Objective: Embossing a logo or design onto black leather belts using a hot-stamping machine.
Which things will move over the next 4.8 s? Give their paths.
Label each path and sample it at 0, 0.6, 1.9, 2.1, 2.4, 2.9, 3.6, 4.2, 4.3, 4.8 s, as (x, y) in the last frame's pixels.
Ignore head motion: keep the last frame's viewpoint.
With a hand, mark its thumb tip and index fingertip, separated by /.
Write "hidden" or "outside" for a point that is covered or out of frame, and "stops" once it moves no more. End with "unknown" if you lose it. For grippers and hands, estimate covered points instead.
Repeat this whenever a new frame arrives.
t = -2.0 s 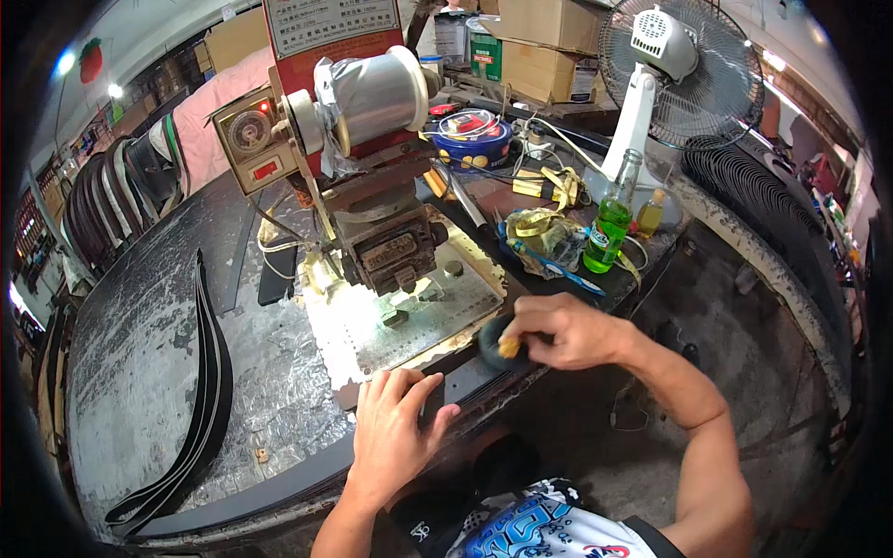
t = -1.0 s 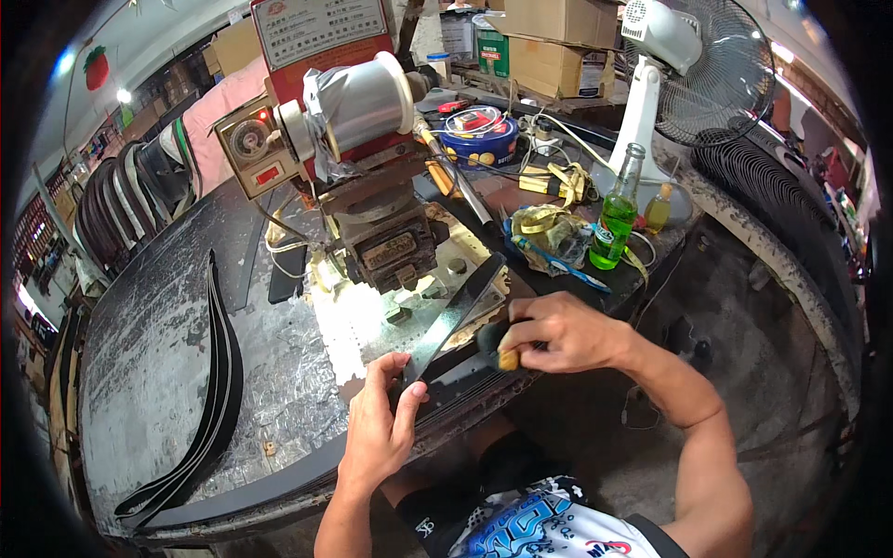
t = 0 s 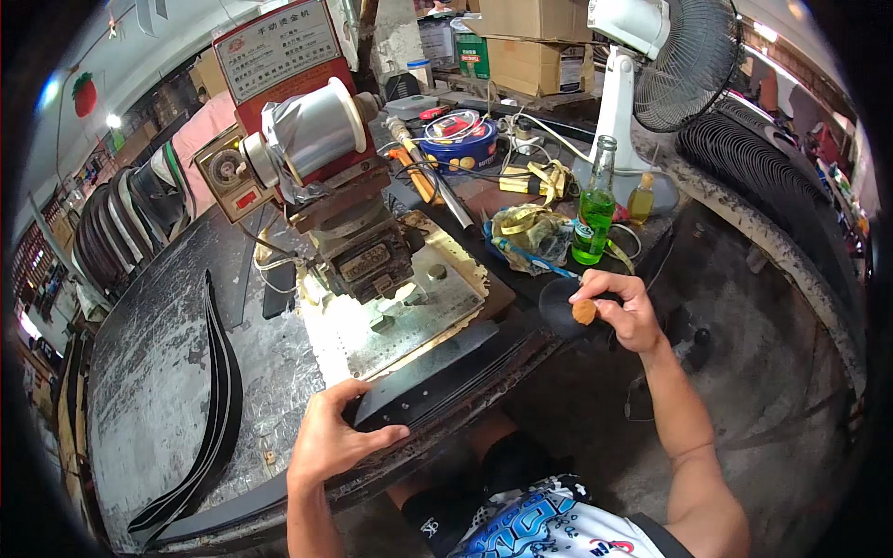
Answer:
round black pad with orange piece: (569, 307) (511, 317) (521, 315) (531, 308) (551, 302) (482, 349) (558, 321) (558, 295) (568, 287) (521, 324)
stack of black leather belts: (433, 379) (429, 386) (407, 406) (407, 396) (437, 385) (389, 353) (400, 349) (448, 379) (450, 375) (340, 353)
left hand: (405, 431)/(377, 396) (403, 429)/(370, 410) (375, 456)/(347, 425) (386, 443)/(349, 409) (416, 434)/(380, 404) (371, 405)/(363, 398) (371, 409)/(363, 391) (423, 431)/(385, 399) (419, 430)/(383, 400) (347, 402)/(336, 392)
right hand: (592, 307)/(574, 304) (529, 320)/(516, 316) (537, 311)/(523, 310) (547, 306)/(533, 304) (567, 300)/(555, 296) (494, 359)/(489, 354) (581, 294)/(555, 296) (569, 307)/(566, 282) (575, 302)/(575, 285) (538, 330)/(531, 308)

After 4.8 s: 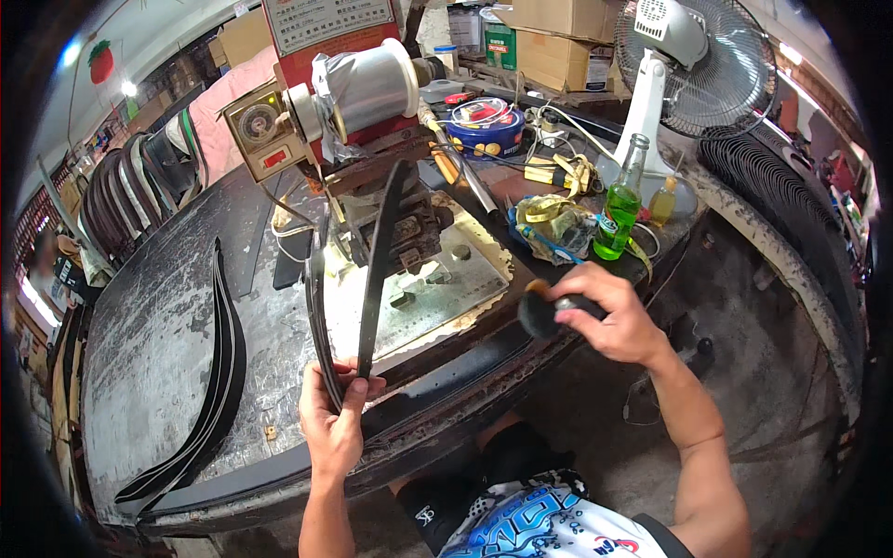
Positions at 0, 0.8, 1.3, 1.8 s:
round black pad with orange piece: (544, 311) (629, 285) (645, 245) hidden
stack of black leather belts: (356, 328) (415, 342) (453, 362) (457, 364)
left hand: (360, 379)/(348, 368) (389, 399)/(373, 382) (411, 410)/(390, 382) (426, 413)/(398, 375)
right hand: (560, 318)/(556, 296) (643, 283)/(645, 271) (636, 246)/(645, 240) (589, 315)/(602, 299)

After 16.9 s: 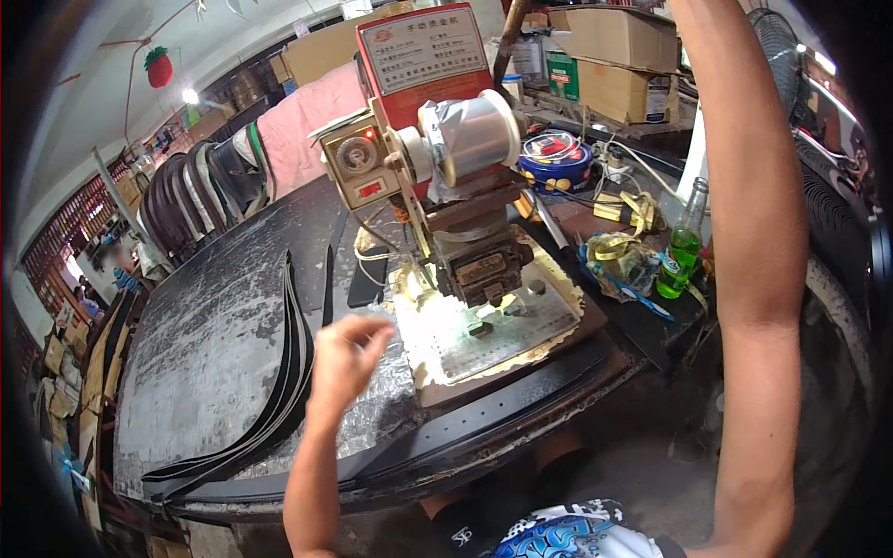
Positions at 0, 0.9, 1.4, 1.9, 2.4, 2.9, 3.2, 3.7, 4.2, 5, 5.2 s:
single black leather belt: (324, 318) (324, 318) (324, 318) (324, 318) (324, 318) (320, 377) stops
stamping machine lever: (511, 35) (493, 56) (493, 56) hidden hidden hidden hidden hidden hidden hidden hidden
left hand: (390, 333)/(385, 321) (517, 335)/(493, 317) (513, 337)/(487, 317) (513, 336)/(490, 315) (511, 336)/(491, 318) (299, 377)/(302, 400) (469, 363)/(465, 370) (508, 332)/(487, 315) (503, 333)/(488, 313) (493, 323)/(486, 323) (493, 320)/(484, 318)

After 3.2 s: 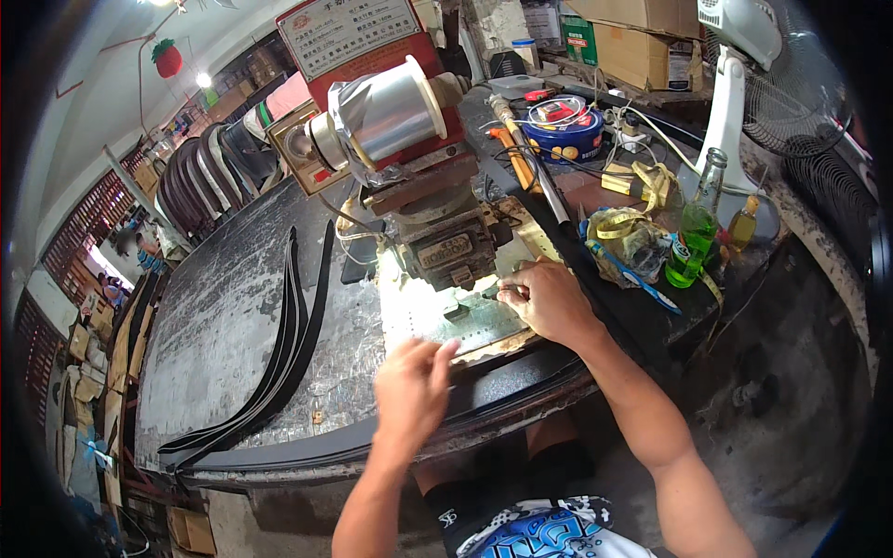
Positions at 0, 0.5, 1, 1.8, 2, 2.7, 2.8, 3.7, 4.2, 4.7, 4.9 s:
left hand: (447, 348)/(444, 355) (491, 317)/(473, 296) (486, 317)/(474, 294) (477, 306)/(472, 304) (477, 303)/(471, 299) (472, 292)/(461, 292) (472, 291)/(454, 288) (475, 292)/(456, 287) (473, 293)/(459, 290) (470, 294)/(455, 292) (484, 315)/(472, 303)
right hand: (501, 297)/(505, 286) (498, 300)/(503, 288) (497, 296)/(500, 283) (492, 293)/(507, 293) (492, 292)/(506, 292) (489, 285)/(498, 283) (487, 285)/(496, 282) (487, 285)/(495, 281) (487, 287)/(490, 282) (485, 280)/(494, 280) (488, 287)/(496, 282)

